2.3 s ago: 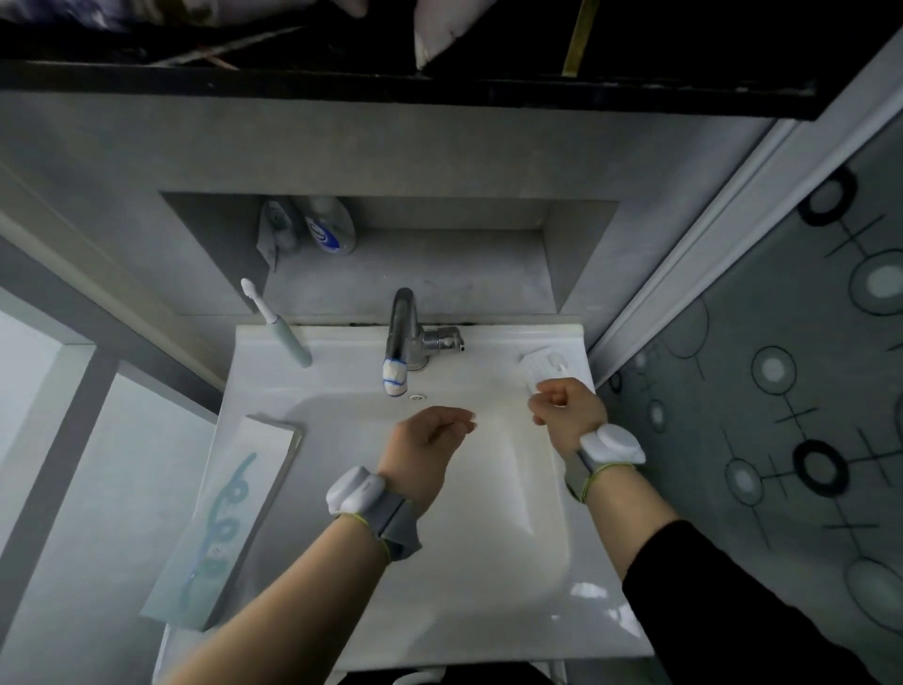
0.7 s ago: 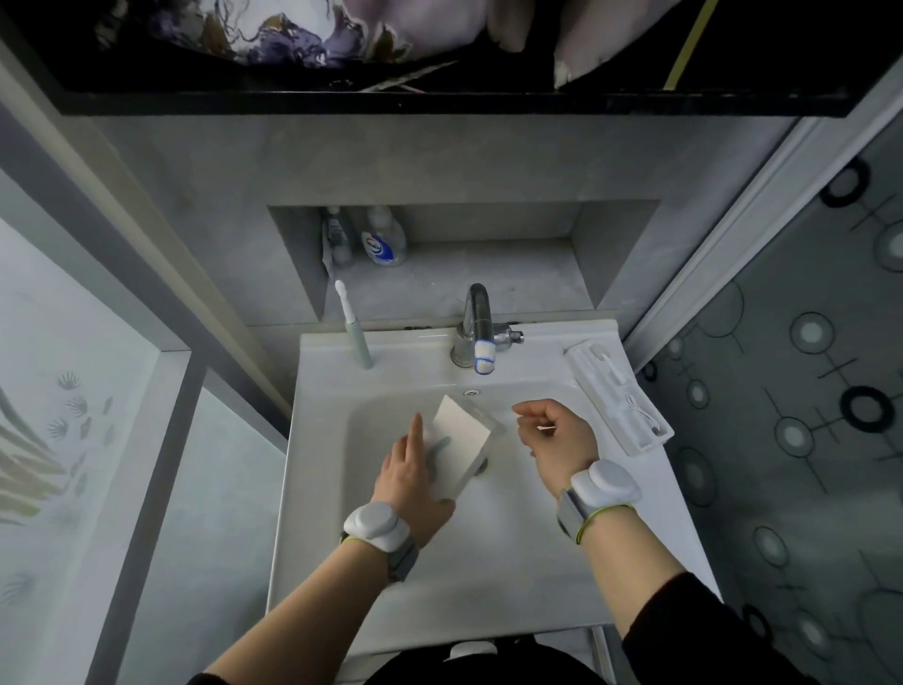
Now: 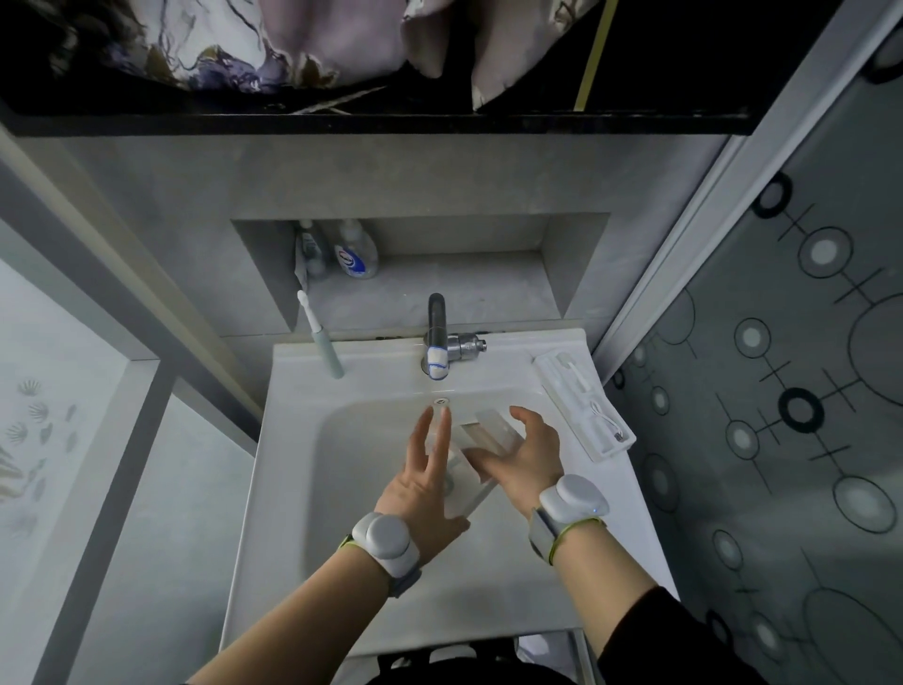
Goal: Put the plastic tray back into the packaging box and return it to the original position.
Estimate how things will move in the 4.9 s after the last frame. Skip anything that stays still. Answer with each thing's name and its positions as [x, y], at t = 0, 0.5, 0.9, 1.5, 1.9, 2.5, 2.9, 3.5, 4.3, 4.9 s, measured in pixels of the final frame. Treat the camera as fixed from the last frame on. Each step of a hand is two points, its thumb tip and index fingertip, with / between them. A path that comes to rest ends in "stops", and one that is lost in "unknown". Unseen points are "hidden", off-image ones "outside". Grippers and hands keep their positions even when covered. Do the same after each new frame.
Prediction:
pale green toothbrush packaging box: [463, 477] [469, 484] [460, 505] [482, 442] [472, 441] [455, 449] [436, 472] [391, 483] [383, 488] [391, 483]
white plastic tray: [583, 403] [583, 403] [583, 403] [583, 403] [577, 395] [574, 393] [542, 408] [520, 440] [523, 443] [502, 428]
left hand: [471, 519]/[444, 409] [462, 506]/[470, 422] [473, 497]/[457, 409] [467, 481]/[464, 397] [456, 480]/[457, 394] [447, 484]/[445, 398] [440, 496]/[441, 408] [419, 497]/[435, 409] [424, 494]/[448, 410] [431, 492]/[434, 397]
right hand: [463, 449]/[509, 406] [473, 446]/[502, 408] [492, 442]/[498, 420] [548, 403]/[552, 389] [566, 417]/[594, 368] [569, 423]/[586, 363] [555, 440]/[541, 370] [556, 467]/[499, 405] [549, 463]/[488, 408] [533, 437]/[515, 365]

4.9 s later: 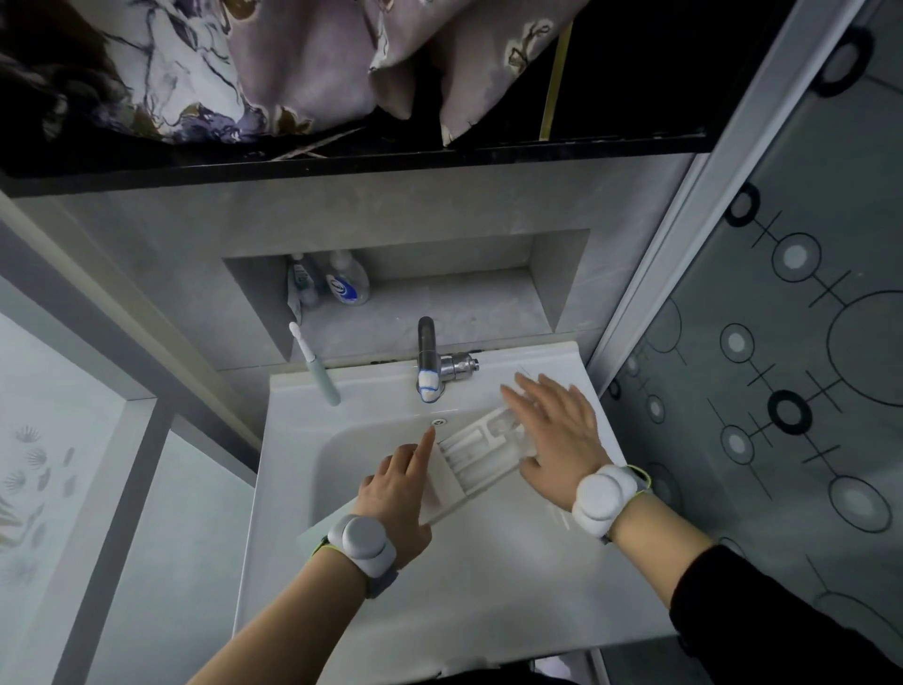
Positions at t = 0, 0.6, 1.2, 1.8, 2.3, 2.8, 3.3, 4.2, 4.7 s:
pale green toothbrush packaging box: [384, 511] [392, 510] [376, 496] [264, 499] [259, 499] [248, 503] [249, 503] [319, 497] [501, 452]
white plastic tray: [497, 448] [472, 459] hidden hidden hidden hidden hidden hidden hidden
left hand: [430, 516]/[428, 421] [440, 519]/[437, 420] [405, 518]/[336, 431] [305, 525]/[210, 466] [258, 523]/[225, 476] [208, 484]/[214, 494] [212, 484]/[206, 500] [288, 469]/[296, 465] [443, 467]/[454, 456]
right hand: [528, 455]/[505, 384] [509, 445]/[506, 410] [455, 464]/[439, 434] [301, 496]/[301, 444] [289, 503]/[277, 454] [270, 469]/[278, 459] [276, 469]/[286, 467] [322, 492]/[325, 465] [516, 443]/[530, 414]

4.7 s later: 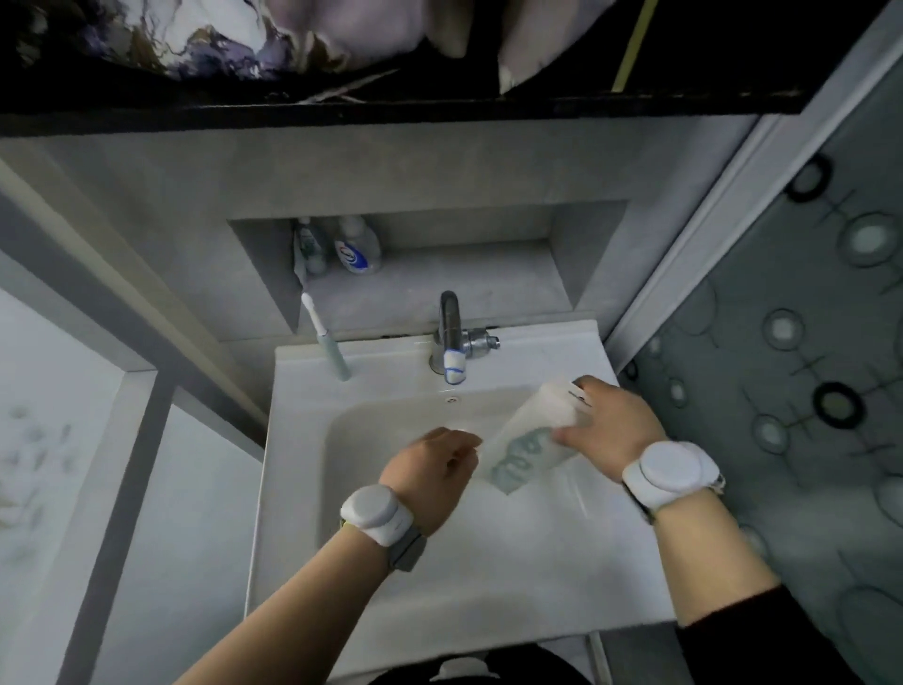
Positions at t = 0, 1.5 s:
pale green toothbrush packaging box: [531, 438] [513, 273]
left hand: [471, 452]/[481, 441] [543, 347]/[529, 323]
right hand: [548, 429]/[562, 399] [561, 312]/[566, 303]

